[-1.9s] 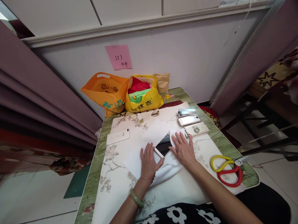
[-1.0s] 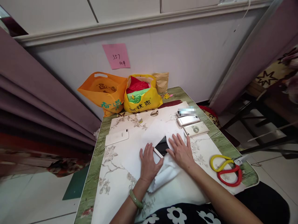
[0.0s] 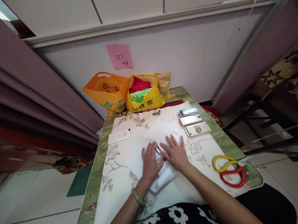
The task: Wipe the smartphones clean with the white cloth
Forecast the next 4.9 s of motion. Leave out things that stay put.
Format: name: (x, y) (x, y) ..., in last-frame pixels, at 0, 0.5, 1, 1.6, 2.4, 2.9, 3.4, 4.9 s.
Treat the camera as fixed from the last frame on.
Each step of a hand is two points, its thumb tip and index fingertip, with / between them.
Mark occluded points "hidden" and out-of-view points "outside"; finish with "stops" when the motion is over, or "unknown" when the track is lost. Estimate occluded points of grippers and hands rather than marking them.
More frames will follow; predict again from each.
white smartphone with black screen: (160, 151) hidden hidden hidden (162, 144) (162, 144) hidden (162, 148)
right hand: (161, 151)/(162, 142) (158, 162)/(157, 151) (159, 160)/(158, 151) (158, 161)/(157, 151) (163, 165)/(162, 155) (163, 163)/(162, 153) (161, 160)/(161, 150) (165, 150)/(166, 142)

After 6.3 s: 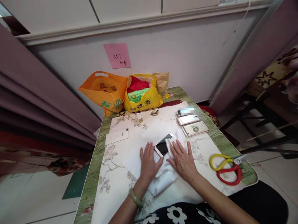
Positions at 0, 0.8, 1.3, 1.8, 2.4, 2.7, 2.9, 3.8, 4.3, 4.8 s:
right hand: (168, 156)/(170, 145) (170, 152)/(171, 145) (173, 148)/(174, 140) (172, 142)/(172, 135) (170, 140)/(171, 134) (174, 147)/(174, 139) (173, 144)/(173, 137) (173, 144)/(173, 136) (164, 145)/(166, 137) (161, 149)/(162, 140)

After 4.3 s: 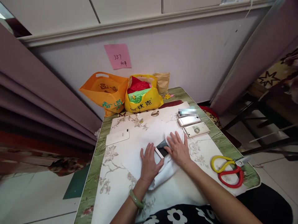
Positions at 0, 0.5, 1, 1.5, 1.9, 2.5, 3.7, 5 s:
right hand: (164, 146)/(166, 138) (161, 150)/(162, 141) (164, 147)/(165, 139) (162, 150)/(162, 141) (164, 167)/(162, 156) (162, 165)/(161, 155) (166, 159)/(166, 149) (159, 161)/(158, 151)

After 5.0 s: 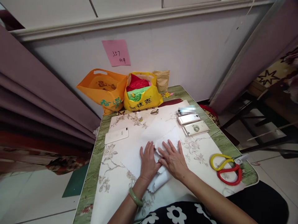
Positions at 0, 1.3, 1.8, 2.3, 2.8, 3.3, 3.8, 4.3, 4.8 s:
right hand: (159, 159)/(158, 150) (157, 159)/(156, 149) (156, 158)/(156, 149) (155, 157)/(155, 146) (159, 160)/(159, 147) (163, 161)/(161, 149) (164, 160)/(163, 148) (165, 158)/(163, 146) (165, 156)/(164, 143)

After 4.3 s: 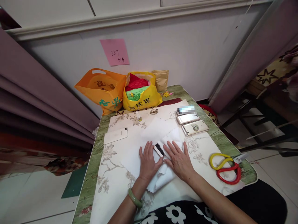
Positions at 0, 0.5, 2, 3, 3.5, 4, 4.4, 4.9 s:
right hand: (164, 158)/(163, 146) (164, 156)/(164, 143) (164, 150)/(164, 138) (170, 157)/(169, 142) (168, 150)/(169, 137) (167, 148)/(168, 136) (168, 150)/(170, 135) (171, 153)/(173, 138)

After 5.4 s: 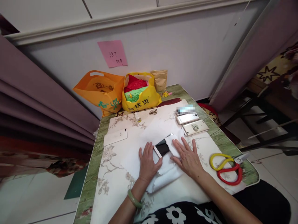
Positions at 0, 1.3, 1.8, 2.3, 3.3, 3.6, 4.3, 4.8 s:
white cloth: (166, 158) (166, 158) (166, 158) (166, 158) (169, 163) (172, 162) (166, 164) (167, 168)
white smartphone with black screen: (162, 146) (163, 146) (163, 146) (162, 147) (167, 149) stops
left hand: (159, 158)/(155, 146) (159, 157)/(155, 146) (159, 157)/(155, 146) (159, 157)/(155, 146) (165, 161)/(160, 154) (164, 156)/(161, 145) (179, 196)/(182, 184) (163, 144)/(163, 140)
right hand: (171, 155)/(172, 140) (171, 152)/(172, 138) (175, 156)/(176, 141) (171, 153)/(171, 139) (180, 151)/(176, 150) (194, 151)/(191, 149) (204, 151)/(204, 147) (202, 156)/(204, 143)

